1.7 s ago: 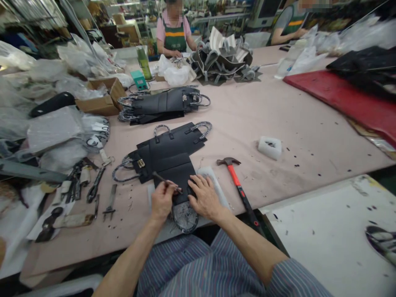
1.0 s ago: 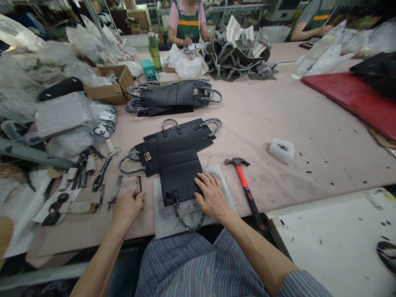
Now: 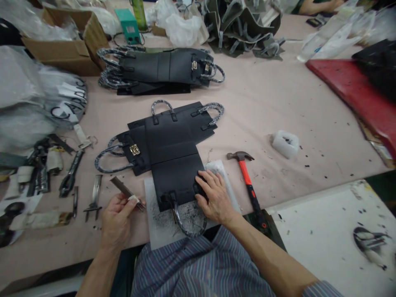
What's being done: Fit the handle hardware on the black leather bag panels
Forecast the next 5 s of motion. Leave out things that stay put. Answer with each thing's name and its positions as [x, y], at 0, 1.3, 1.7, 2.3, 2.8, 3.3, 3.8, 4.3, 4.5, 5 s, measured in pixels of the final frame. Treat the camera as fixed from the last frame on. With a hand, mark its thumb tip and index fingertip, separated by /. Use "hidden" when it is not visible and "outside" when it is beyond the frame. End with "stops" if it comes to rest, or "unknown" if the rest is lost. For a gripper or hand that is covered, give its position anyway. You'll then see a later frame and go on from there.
black leather bag panel with handles: [174, 163] [174, 163] [174, 163] [174, 163] [174, 163] [174, 163] [173, 158] [218, 209] [191, 215] [182, 229]
steel punch with white tape: [128, 193] [155, 187] [125, 204] stops
steel pronged punch with crossbar: [95, 198] [95, 198] [95, 198] [103, 197] [123, 186] [128, 190] [133, 193] stops
left hand: [137, 198]/[132, 194] [169, 190]/[164, 186] [117, 204]/[119, 204] [108, 191]/[99, 193] [129, 188]/[123, 180] [149, 194]/[145, 180] [182, 236]/[185, 225] [146, 209]/[153, 195] [136, 203]/[141, 193] [140, 195]/[138, 180]
right hand: [199, 195]/[195, 179] [199, 195]/[195, 179] [198, 195]/[195, 180] [199, 195]/[195, 180] [199, 195]/[195, 179] [200, 186]/[197, 177] [184, 141]/[189, 141] [186, 265]/[171, 245] outside [222, 242]/[220, 225]

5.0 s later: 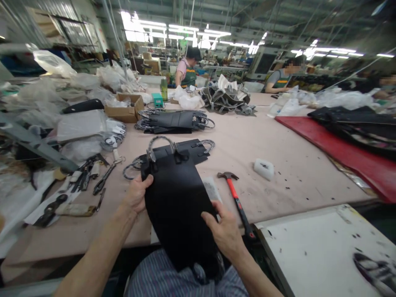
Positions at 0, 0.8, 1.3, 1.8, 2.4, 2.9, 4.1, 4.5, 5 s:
black leather bag panel with handles: [179, 210] [195, 226] [193, 221] [190, 216] [188, 213] [188, 219] stops
steel punch with white tape: [138, 203] [138, 203] [138, 203] [138, 203] [138, 203] [138, 203] [172, 200] stops
left hand: [159, 176]/[157, 172] [185, 223]/[184, 218] [179, 219]/[180, 206] [191, 225]/[178, 206] [190, 226]/[178, 207] [139, 195]/[136, 200] [179, 203]/[177, 199] stops
right hand: [204, 211]/[204, 204] [225, 252]/[222, 234] [215, 232]/[213, 221] [214, 227]/[209, 217] [202, 225]/[200, 211] [200, 215]/[198, 212] [201, 210]/[200, 211] stops

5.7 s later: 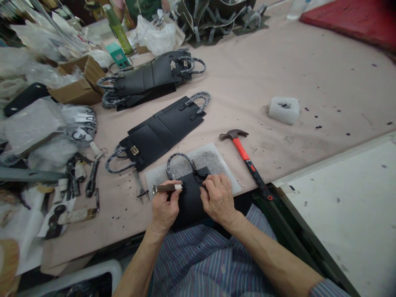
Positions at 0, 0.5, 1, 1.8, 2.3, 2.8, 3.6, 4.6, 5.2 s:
claw hammer with red and black handle: [247, 160] [247, 160] [247, 160] [247, 160] [247, 160] [244, 159] [214, 188] [244, 162] [247, 165]
steel punch with white tape: [168, 188] [167, 190] [167, 189] [169, 189] [170, 187] [174, 186] [180, 186] [181, 184] [168, 187]
right hand: [202, 188]/[202, 188] [202, 188]/[202, 188] [202, 188]/[202, 188] [201, 190]/[195, 182] [201, 190]/[195, 183] [232, 173]/[231, 164] [228, 201]/[240, 207] [241, 169]/[248, 182] [196, 189]/[195, 174]

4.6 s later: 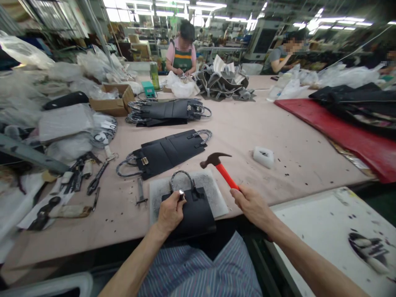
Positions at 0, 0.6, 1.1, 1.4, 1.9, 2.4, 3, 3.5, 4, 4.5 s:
claw hammer with red and black handle: [234, 185] [235, 191] [235, 191] [235, 191] [235, 191] [235, 191] [235, 191] [234, 191] [242, 177] [217, 200]
steel punch with white tape: [182, 196] [171, 196] [165, 196] [167, 198] [166, 197] [172, 198] [181, 198] [184, 195] [186, 193] [187, 195]
left hand: [182, 200]/[184, 197] [179, 196]/[181, 195] [173, 194]/[174, 192] [176, 198]/[178, 195] [177, 196]/[178, 193] [182, 197]/[183, 194] [186, 198]/[188, 194] [187, 198]/[190, 194] stops
right hand: [231, 189]/[235, 200] [193, 203]/[194, 190] [194, 203]/[195, 189] [194, 203]/[195, 189] [194, 203]/[195, 189] [194, 203]/[195, 189] [194, 203]/[195, 189] [233, 195]/[235, 192] [233, 186]/[233, 195] [232, 201]/[235, 210]

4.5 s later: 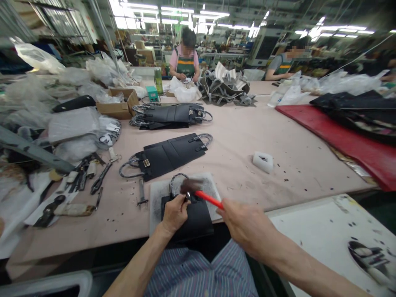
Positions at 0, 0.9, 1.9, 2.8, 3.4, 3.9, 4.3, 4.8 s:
claw hammer with red and black handle: [215, 202] [233, 188] [237, 195] stops
steel punch with white tape: [187, 196] [187, 194] [118, 198] [108, 205] stops
small dark hole punch: [99, 198] [99, 198] [99, 198] [124, 191] [146, 184] [178, 192] [178, 194] [179, 197]
left hand: [187, 201]/[190, 199] [187, 199]/[190, 197] [117, 201]/[115, 206] [105, 196]/[106, 196] [146, 183]/[145, 184] [179, 193]/[181, 193] [179, 193]/[180, 194] [184, 197]/[184, 196]
right hand: [229, 203]/[232, 212] [231, 192]/[236, 203] [194, 208]/[195, 191] [192, 208]/[193, 192] [193, 206]/[194, 190] [193, 207]/[195, 190] [194, 206]/[195, 190] [206, 199]/[206, 189]

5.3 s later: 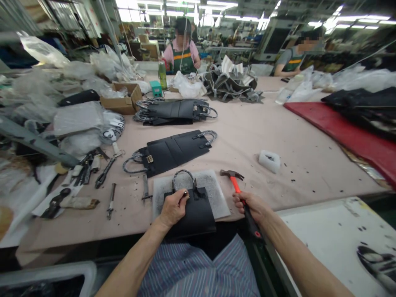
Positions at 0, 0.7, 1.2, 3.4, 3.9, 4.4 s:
claw hammer with red and black handle: [256, 188] [310, 165] [242, 191] stops
small dark hole punch: [185, 195] [186, 193] [186, 194] [115, 189] [115, 189] hidden

